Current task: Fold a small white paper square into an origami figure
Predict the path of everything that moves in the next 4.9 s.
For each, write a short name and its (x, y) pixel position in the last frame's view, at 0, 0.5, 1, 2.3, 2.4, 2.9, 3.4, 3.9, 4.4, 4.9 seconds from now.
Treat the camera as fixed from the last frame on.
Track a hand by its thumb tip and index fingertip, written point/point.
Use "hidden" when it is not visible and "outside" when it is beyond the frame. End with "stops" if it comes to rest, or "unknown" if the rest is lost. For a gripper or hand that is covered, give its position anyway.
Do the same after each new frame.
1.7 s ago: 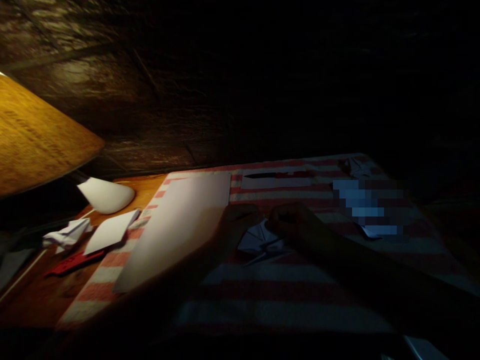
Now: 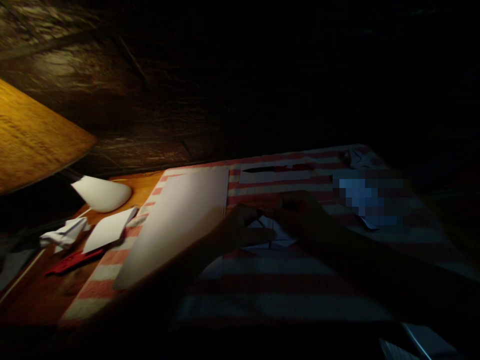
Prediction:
folded white origami paper: (271, 234) (267, 238) (272, 234) (269, 233) (269, 233) (268, 233) (266, 232) (265, 229) stops
left hand: (279, 240)/(270, 234) (281, 240)/(267, 234) (279, 227)/(259, 233) (274, 221)/(258, 232) (270, 218)/(258, 231) (265, 215)/(255, 229) (272, 225)/(261, 227) (273, 230)/(262, 229) (272, 228)/(265, 224) (269, 231)/(266, 223)
right hand: (263, 211)/(280, 220) (262, 214)/(278, 222) (268, 209)/(281, 217) (266, 210)/(279, 216) (267, 209)/(279, 214) (267, 208)/(280, 215) (264, 209)/(273, 221) (265, 220)/(280, 226) (264, 209)/(275, 219) (266, 214)/(266, 209)

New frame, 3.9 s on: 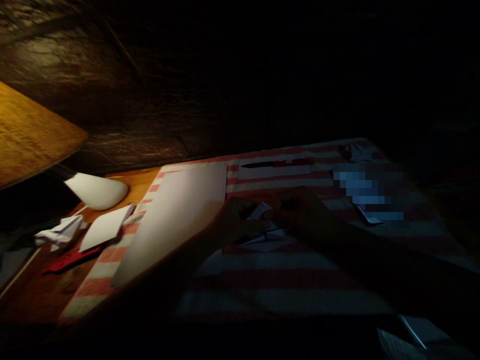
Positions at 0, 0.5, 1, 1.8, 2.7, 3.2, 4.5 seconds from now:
folded white origami paper: (264, 225) (263, 226) (262, 225) (264, 212) (262, 205) stops
left hand: (272, 226)/(261, 225) (271, 223)/(264, 220) (268, 227)/(265, 219) (268, 216)/(264, 212) (265, 211)/(264, 205) (258, 207)/(257, 202) (261, 209)/(261, 202)
right hand: (264, 216)/(280, 221) (263, 205)/(274, 215) (265, 210)/(265, 205) (266, 207)/(270, 204) (264, 209)/(269, 206) (271, 203)/(265, 189) (274, 203)/(264, 199)

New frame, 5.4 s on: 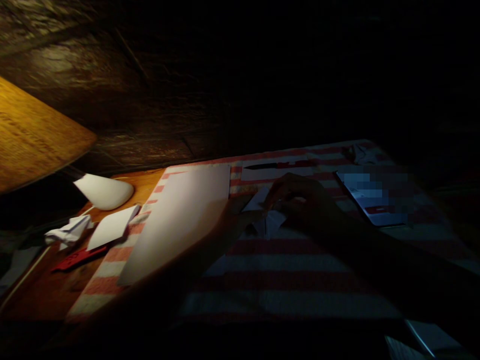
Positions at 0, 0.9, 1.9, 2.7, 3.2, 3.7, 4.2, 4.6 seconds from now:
left hand: (268, 215)/(266, 209) (265, 214)/(265, 209) (264, 218)/(267, 204) (266, 211)/(267, 209) (265, 211)/(263, 213) (263, 209)/(256, 205) (263, 213)/(259, 202) (265, 212)/(261, 208)
right hand: (272, 206)/(270, 205) (272, 202)/(277, 203) (272, 199)/(283, 192) (271, 199)/(275, 201) (268, 212)/(269, 206) (271, 211)/(267, 204) (274, 209)/(269, 204) (272, 208)/(272, 202)

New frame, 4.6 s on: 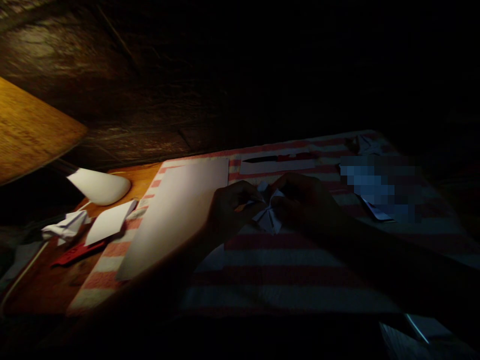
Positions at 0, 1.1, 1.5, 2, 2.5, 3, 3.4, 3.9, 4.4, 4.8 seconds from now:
folded white origami paper: (268, 211) (268, 212) (268, 212) (267, 213) (267, 214) (267, 214) (266, 213) (266, 219) (267, 221) (265, 223)
right hand: (272, 202)/(272, 196) (271, 193)/(275, 197) (271, 194)/(274, 197) (270, 195)/(274, 199) (269, 194)/(274, 198) (268, 195)/(276, 200) (268, 197)/(276, 201) (269, 199)/(279, 207) (266, 201)/(280, 203) (266, 203)/(276, 194)

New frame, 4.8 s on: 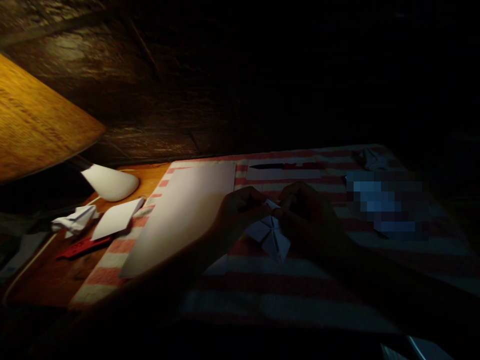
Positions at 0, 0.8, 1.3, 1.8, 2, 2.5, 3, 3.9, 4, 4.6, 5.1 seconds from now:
folded white origami paper: (270, 230) (265, 232) (268, 229) (273, 232) (272, 233) (273, 244) (275, 241) (279, 239) (280, 239) (277, 241) (274, 236)
left hand: (275, 209)/(262, 206) (269, 207)/(261, 217) (268, 204)/(257, 215) (282, 216)/(268, 224) (284, 217)/(271, 230) (285, 227)/(280, 234) (277, 211)/(255, 230) (279, 211)/(254, 232) (281, 211)/(255, 231) (279, 212)/(255, 231) (277, 205)/(264, 224)
right hand: (272, 211)/(282, 202) (267, 220)/(277, 208) (259, 227)/(266, 228) (263, 228)/(270, 232) (263, 232)/(269, 233) (263, 244)/(266, 239) (264, 239)/(253, 221) (269, 225)/(269, 228) (269, 222)/(268, 226) (268, 221)/(271, 230) (268, 213)/(276, 228)

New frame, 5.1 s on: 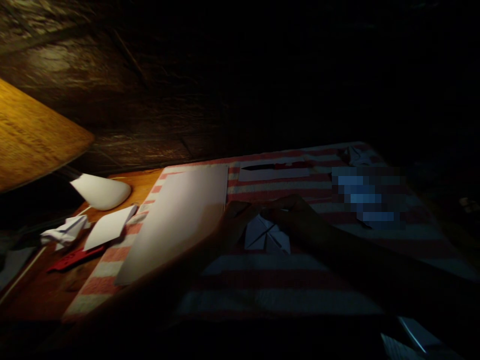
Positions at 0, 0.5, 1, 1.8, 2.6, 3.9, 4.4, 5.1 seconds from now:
folded white origami paper: (266, 234) (268, 228) (268, 224) (269, 219) (271, 221) (270, 229) (267, 212) (262, 217)
left hand: (267, 204)/(257, 223) (266, 203)/(259, 222) (262, 202)/(253, 220) (270, 216)/(265, 219) (260, 222)/(257, 223) (272, 216)/(258, 228) (266, 204)/(255, 214) (268, 220)/(262, 221)
right hand: (259, 212)/(269, 226) (256, 227)/(258, 226) (258, 222)/(262, 222) (261, 219)/(266, 218) (264, 222)/(268, 219) (262, 234)/(263, 228) (265, 223)/(261, 218) (265, 219)/(267, 197)

